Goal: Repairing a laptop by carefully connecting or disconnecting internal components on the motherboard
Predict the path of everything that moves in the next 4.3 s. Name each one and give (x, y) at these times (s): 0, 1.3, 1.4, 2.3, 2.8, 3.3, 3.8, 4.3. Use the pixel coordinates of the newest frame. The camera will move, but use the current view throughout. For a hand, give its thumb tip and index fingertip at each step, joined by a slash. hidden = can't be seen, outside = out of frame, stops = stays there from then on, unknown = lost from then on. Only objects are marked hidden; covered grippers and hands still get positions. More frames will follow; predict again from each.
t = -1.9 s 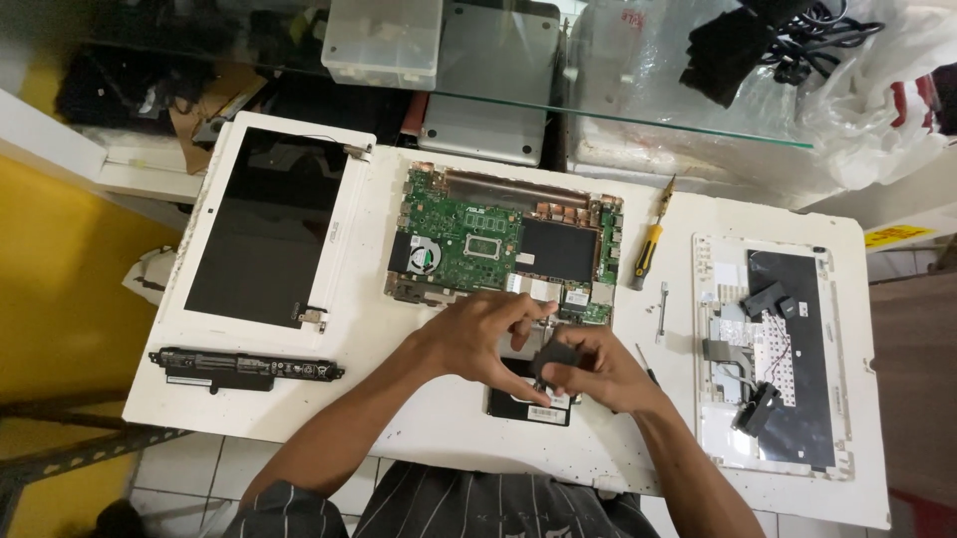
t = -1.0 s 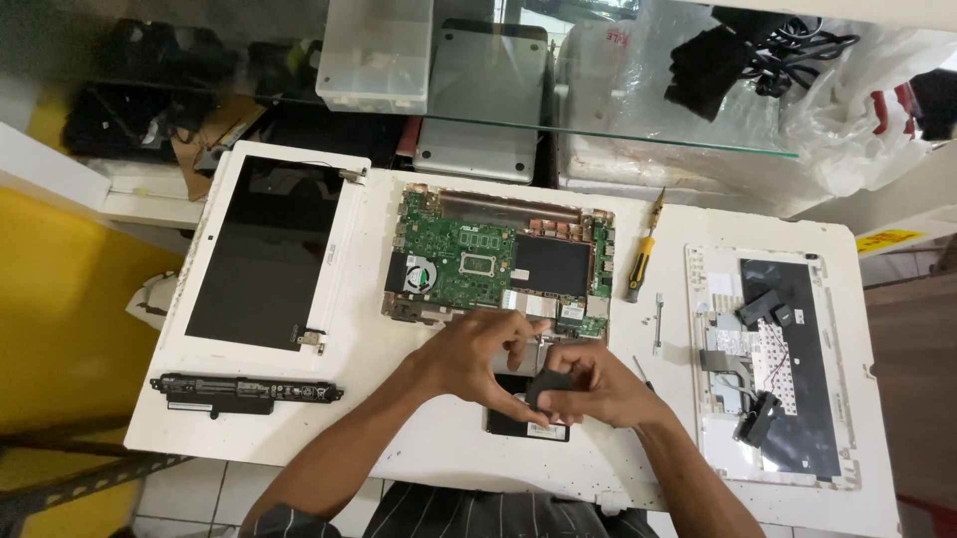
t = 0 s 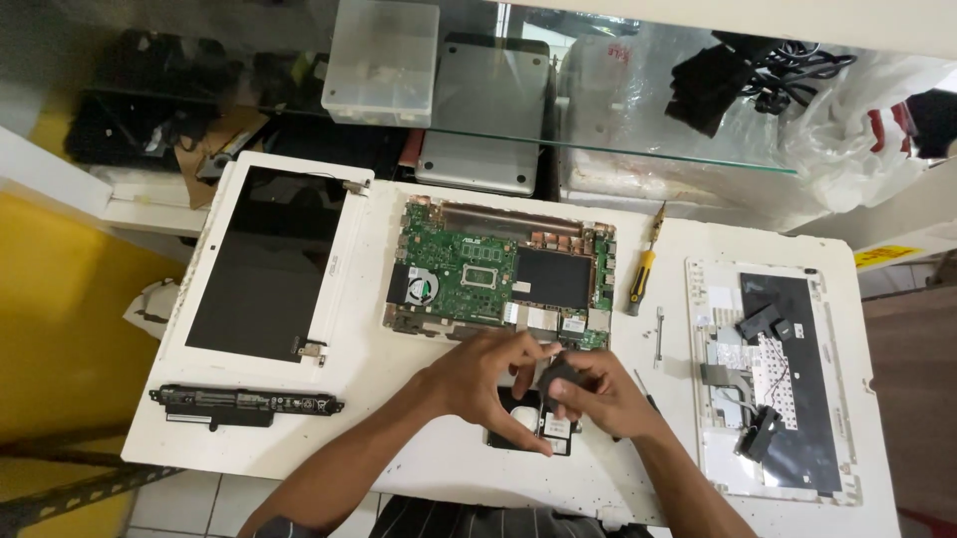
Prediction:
small dark gray sponge pad: (559, 378) (578, 361) (570, 365) (551, 384) (543, 384) (559, 378) (557, 388) (555, 401)
thin silver metal bracket: (544, 398) (551, 391) (546, 389) (539, 364) (539, 363) (541, 367) (557, 372) (558, 378)
left hand: (540, 455)/(534, 377) (555, 444)/(547, 371) (551, 437)/(542, 365) (544, 423)/(525, 355) (546, 426)/(532, 355) (542, 420)/(554, 325) (547, 449)/(571, 340) (541, 444)/(571, 344)
right hand: (549, 389)/(538, 393) (564, 352)/(558, 376) (554, 366)/(555, 391) (543, 391)/(552, 397) (534, 397)/(538, 395) (550, 383)/(551, 378) (547, 394)/(549, 392) (551, 411)/(550, 418)

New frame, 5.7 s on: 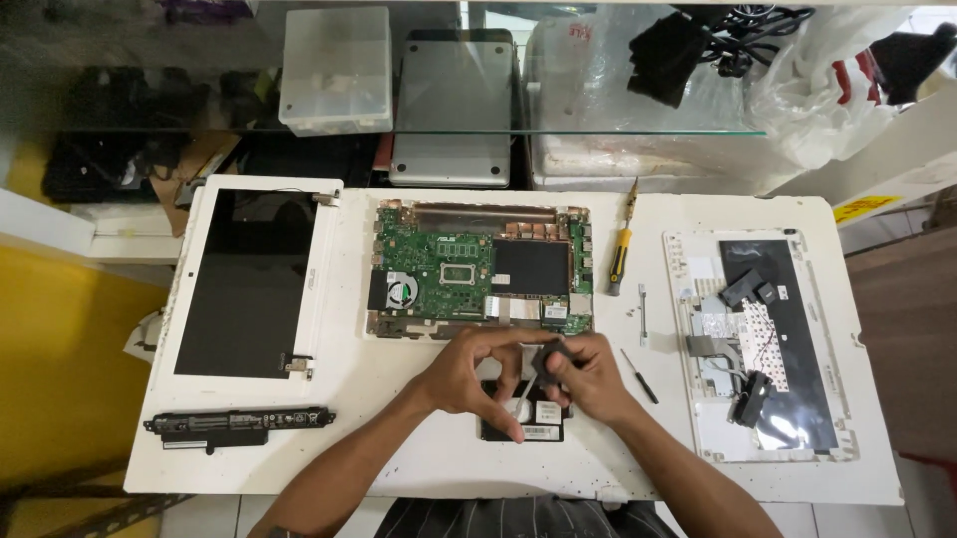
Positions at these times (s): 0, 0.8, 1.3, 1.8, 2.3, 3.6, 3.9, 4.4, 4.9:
small dark gray sponge pad: (553, 359) (533, 387) (550, 358) (534, 396) (543, 372) (532, 404) (557, 354) (557, 354) (548, 369)
right hand: (546, 356)/(541, 385) (525, 390)/(525, 415) (554, 346)/(535, 379) (523, 395)/(535, 425) (534, 368)/(535, 406) (520, 413)/(535, 442) (559, 343)/(542, 384) (562, 342)/(546, 386) (542, 367)/(542, 405)

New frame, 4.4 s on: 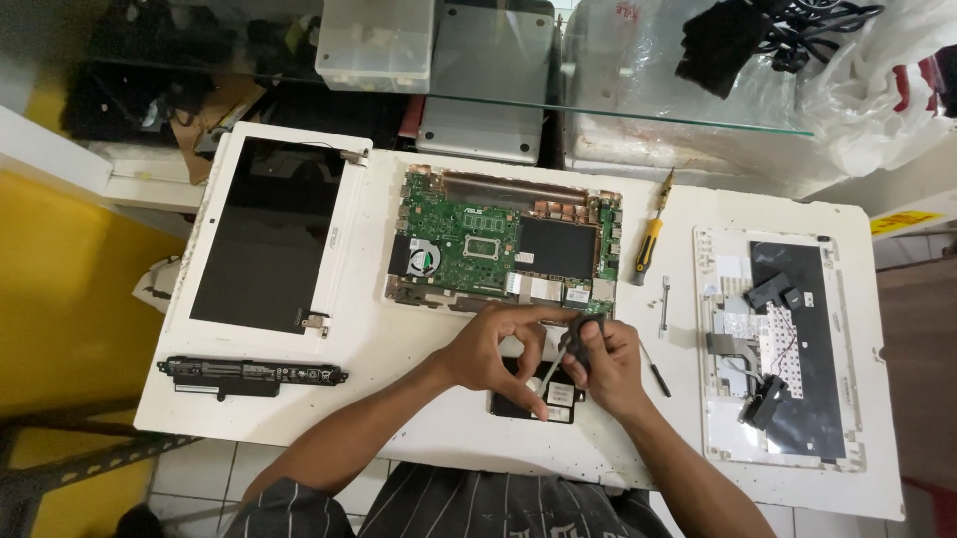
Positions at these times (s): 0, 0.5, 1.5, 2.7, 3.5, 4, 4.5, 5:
small dark gray sponge pad: (583, 333) (573, 347) (559, 369) (558, 383) (559, 385) (561, 386) (574, 359) (566, 366)
thin silver metal bracket: (556, 363) (555, 371) (566, 348) (568, 358) (571, 356) (565, 353) (564, 340) (554, 340)
left hand: (544, 423)/(579, 324) (551, 419)/(584, 320) (549, 422)/(580, 320) (552, 425)/(586, 319) (553, 424)/(587, 322) (553, 426)/(578, 315) (559, 419)/(578, 303) (559, 410)/(570, 296)
right hand: (590, 321)/(568, 364) (568, 344)/(563, 383) (554, 368)/(557, 403) (549, 396)/(560, 423) (552, 399)/(556, 429) (547, 401)/(565, 427) (556, 348)/(565, 394) (550, 367)/(561, 401)

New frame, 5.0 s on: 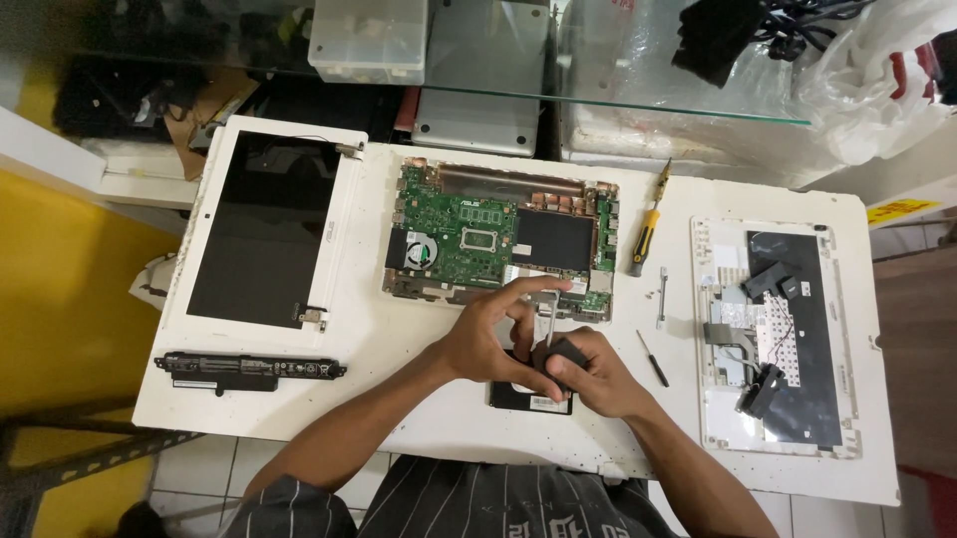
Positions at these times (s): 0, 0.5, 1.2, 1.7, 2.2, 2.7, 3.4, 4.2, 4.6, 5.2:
small dark gray sponge pad: (562, 356) (578, 330) (586, 319) (586, 321) (572, 326) (574, 315) (589, 297) (575, 306) (577, 304) (564, 321)
thin silver metal bracket: (550, 329) (543, 311) (524, 305) (524, 306) (520, 309) (526, 311) (541, 338) (537, 335) (536, 334) (528, 299)
left hand: (556, 399)/(565, 285) (554, 358)/(538, 266) (546, 311)/(546, 306) (547, 312)/(545, 310) (542, 314)/(530, 312) (545, 314)/(522, 324) (556, 335)/(547, 340) (554, 329)/(545, 334) (554, 326)/(543, 333) (549, 307)/(528, 308)
right hand: (546, 356)/(557, 390) (562, 323)/(555, 345) (573, 313)/(560, 325) (570, 312)/(557, 321) (561, 329)/(569, 319) (562, 315)/(552, 325) (582, 299)/(576, 307) (565, 309)/(559, 310) (566, 305)/(563, 311) (542, 325)/(554, 310)

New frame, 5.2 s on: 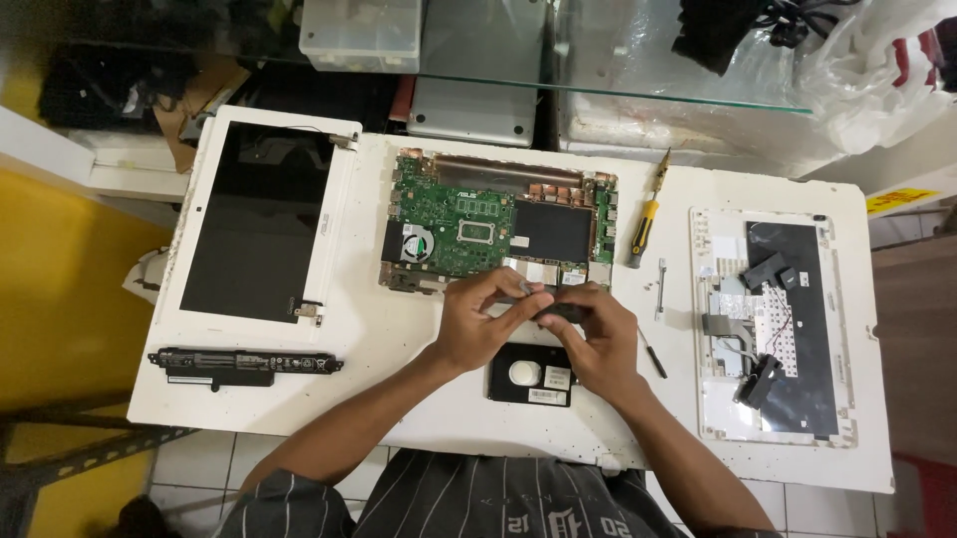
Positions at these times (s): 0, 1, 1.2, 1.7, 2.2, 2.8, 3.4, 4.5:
left hand: (548, 299)/(526, 300) (540, 290)/(521, 301) (537, 290)/(519, 305) (530, 283)/(515, 299) (534, 286)/(514, 302) (533, 285)/(513, 302) (527, 283)/(509, 297) (540, 288)/(519, 297)

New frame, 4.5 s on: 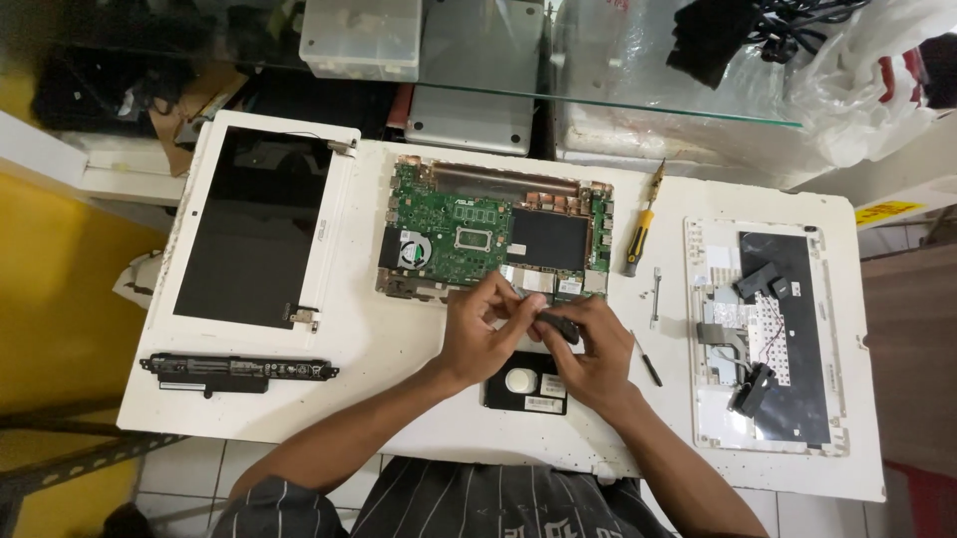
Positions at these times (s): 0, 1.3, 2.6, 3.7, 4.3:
small dark gray sponge pad: (559, 324) (587, 301) (599, 303) (586, 300) (603, 294)
thin silver metal bracket: (525, 297) (562, 318) (572, 324) (560, 309) (572, 317)
left hand: (542, 300)/(521, 308) (565, 353)/(567, 273) (562, 362)/(576, 285) (557, 346)/(563, 270) (569, 356)/(575, 282)
right hand: (541, 320)/(545, 312) (568, 301)/(572, 309) (581, 298)/(590, 300) (572, 295)/(572, 295) (590, 288)/(583, 295)

